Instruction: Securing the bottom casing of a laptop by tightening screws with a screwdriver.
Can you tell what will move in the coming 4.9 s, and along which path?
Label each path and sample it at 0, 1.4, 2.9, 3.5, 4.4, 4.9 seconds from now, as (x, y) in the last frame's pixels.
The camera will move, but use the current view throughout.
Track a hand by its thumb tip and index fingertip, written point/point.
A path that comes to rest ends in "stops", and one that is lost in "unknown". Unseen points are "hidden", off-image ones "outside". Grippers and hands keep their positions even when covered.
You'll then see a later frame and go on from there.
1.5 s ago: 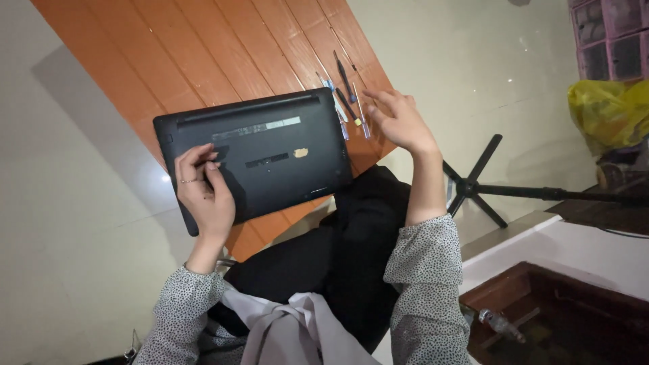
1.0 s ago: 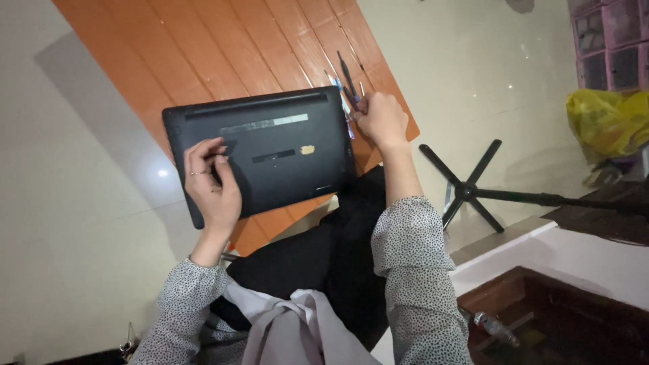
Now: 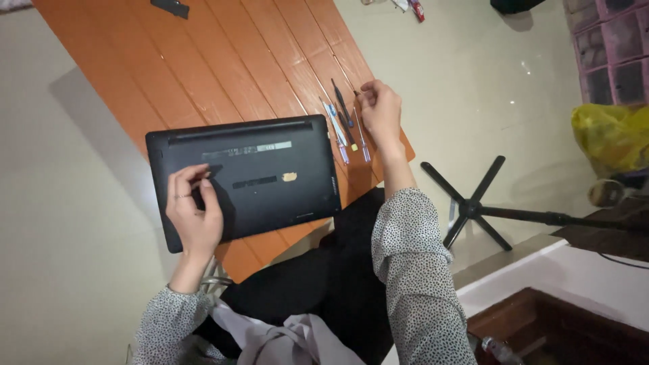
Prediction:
left hand: (202, 181)/(205, 167) (230, 182)/(244, 160) (230, 188)/(247, 171) (229, 188)/(240, 171) (228, 177)/(242, 165) (310, 129)/(315, 120)
right hand: (361, 99)/(361, 93) (354, 96)/(354, 93) (334, 117)/(336, 108) (329, 125)/(328, 127) (326, 131)/(324, 126) (325, 133)/(324, 125)

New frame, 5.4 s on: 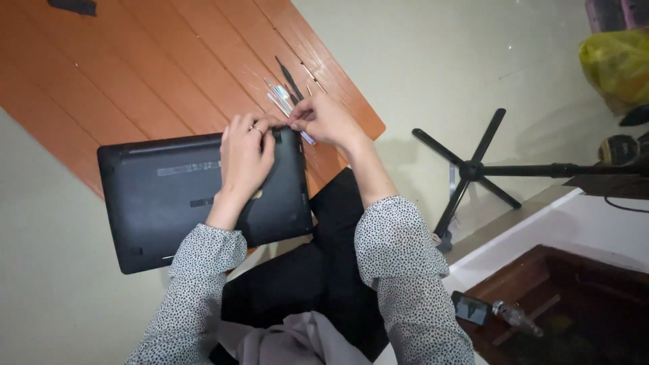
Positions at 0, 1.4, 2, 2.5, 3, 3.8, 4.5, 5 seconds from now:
small screwdriver with clear purple handle: (315, 146) (315, 146) (315, 146) (315, 146) (315, 146) (315, 146) (315, 146) (312, 132)
left hand: (270, 135)/(280, 130) (274, 143)/(275, 145) (270, 143)/(272, 145) (270, 144)/(272, 143) (266, 144)/(270, 143) (268, 145)/(276, 143) (268, 142)/(287, 144) (269, 144)/(280, 139)
right hand: (292, 129)/(291, 124) (299, 135)/(297, 130) (302, 132)/(299, 132) (301, 135)/(301, 136) (301, 150)/(297, 144) (310, 155)/(298, 149) (324, 140)/(329, 131) (332, 147)/(337, 139)

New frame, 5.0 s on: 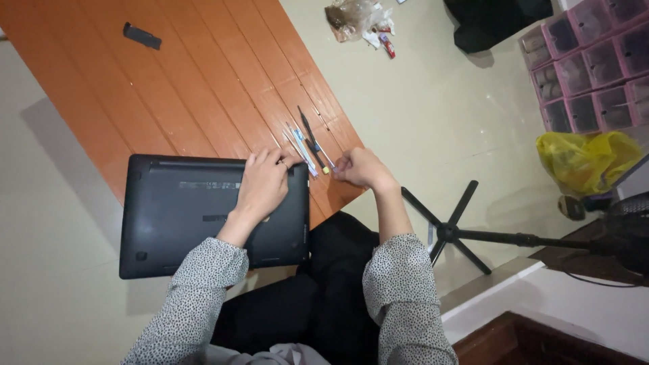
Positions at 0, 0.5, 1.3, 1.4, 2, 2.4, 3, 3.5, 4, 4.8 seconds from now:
black screwdriver with blue cap: (308, 129) (308, 129) (308, 129) (308, 129) (308, 112) (330, 114) (336, 128) (329, 139) (330, 142) (321, 145)
small screwdriver with clear purple handle: (331, 162) (356, 131) (327, 131) (326, 130) (322, 128) (319, 127) (319, 127) (319, 127) (319, 127) hidden
left hand: (286, 169)/(295, 167) (286, 168)/(295, 167) (289, 167)/(305, 170) (288, 172)/(302, 168) (281, 176)/(301, 163) (286, 180)/(297, 166) (305, 169)/(303, 165) (308, 166)/(303, 164) (307, 164)/(305, 164) (299, 164)/(306, 159)
right hand: (337, 180)/(341, 174) (359, 136)/(362, 131) (326, 142)/(329, 140) (318, 139)/(322, 140) (313, 128)/(318, 130) (335, 123)/(336, 123) (337, 132)/(340, 124) (329, 135)/(333, 138) (330, 137)/(334, 138) (322, 144)/(321, 140)

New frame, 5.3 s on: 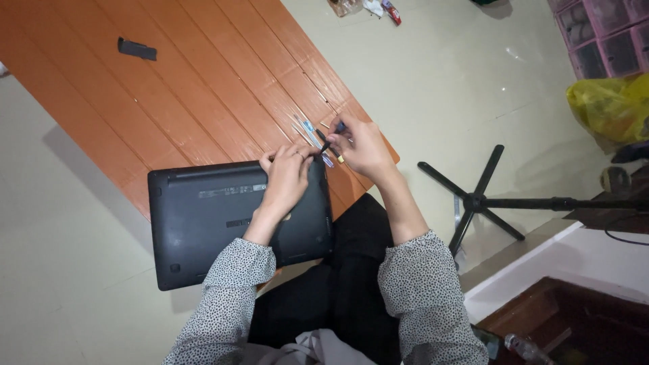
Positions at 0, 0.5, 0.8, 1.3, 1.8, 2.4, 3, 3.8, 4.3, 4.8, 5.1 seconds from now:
right hand: (332, 138)/(331, 134) (325, 141)/(333, 139) (312, 130)/(325, 134) (308, 141)/(316, 134) (316, 142)/(323, 136) (319, 141)/(318, 131) (311, 143)/(315, 133) (319, 148)/(323, 144) (320, 146)/(317, 135) (314, 142)/(322, 135) (318, 148)/(314, 133)

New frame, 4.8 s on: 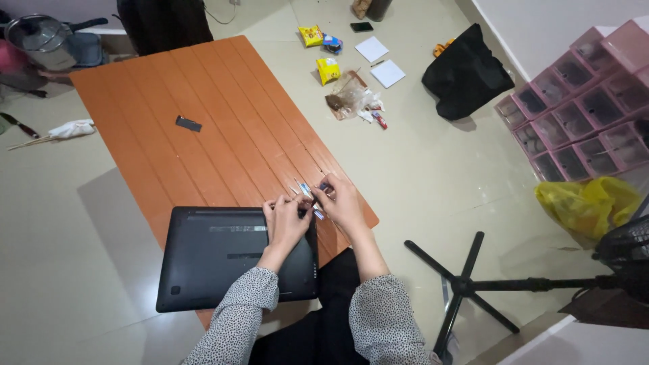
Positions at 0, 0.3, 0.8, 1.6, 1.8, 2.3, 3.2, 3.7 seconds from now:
black screwdriver with blue cap: (319, 192) (320, 195) (322, 193) (318, 191) (323, 192) (322, 191) (350, 182) (339, 177)
left hand: (311, 212)/(311, 205) (311, 212)/(311, 207) (310, 211)/(312, 201) (302, 213)/(298, 181) (302, 212)/(300, 182) (300, 210)/(301, 184) (302, 209)/(310, 198) (304, 208)/(311, 198)
right hand: (314, 193)/(320, 189) (317, 197)/(314, 186) (316, 195)/(323, 191) (314, 197)/(320, 193) (312, 198)/(321, 194) (311, 198)/(319, 195) (339, 189)/(345, 188) (332, 184)/(334, 183)

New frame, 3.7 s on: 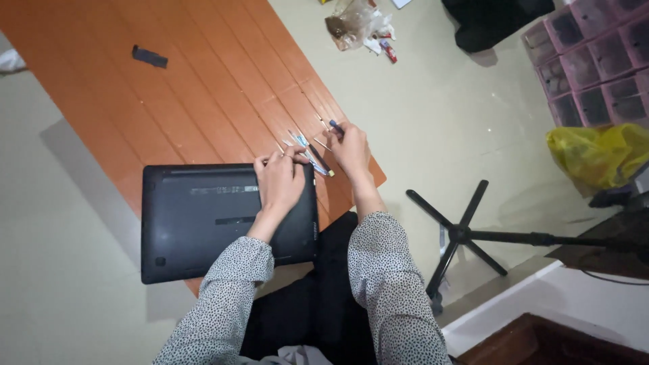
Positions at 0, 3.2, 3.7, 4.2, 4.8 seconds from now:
black laptop: (229, 220) (229, 220) (229, 220) (240, 213) (201, 202)
black screwdriver with blue cap: (338, 129) (294, 140) (301, 186) (367, 176) (371, 176)
right hand: (329, 137)/(331, 136) (282, 145)/(282, 143) (285, 192)/(283, 185) (353, 182)/(354, 174) (357, 179)/(355, 174)

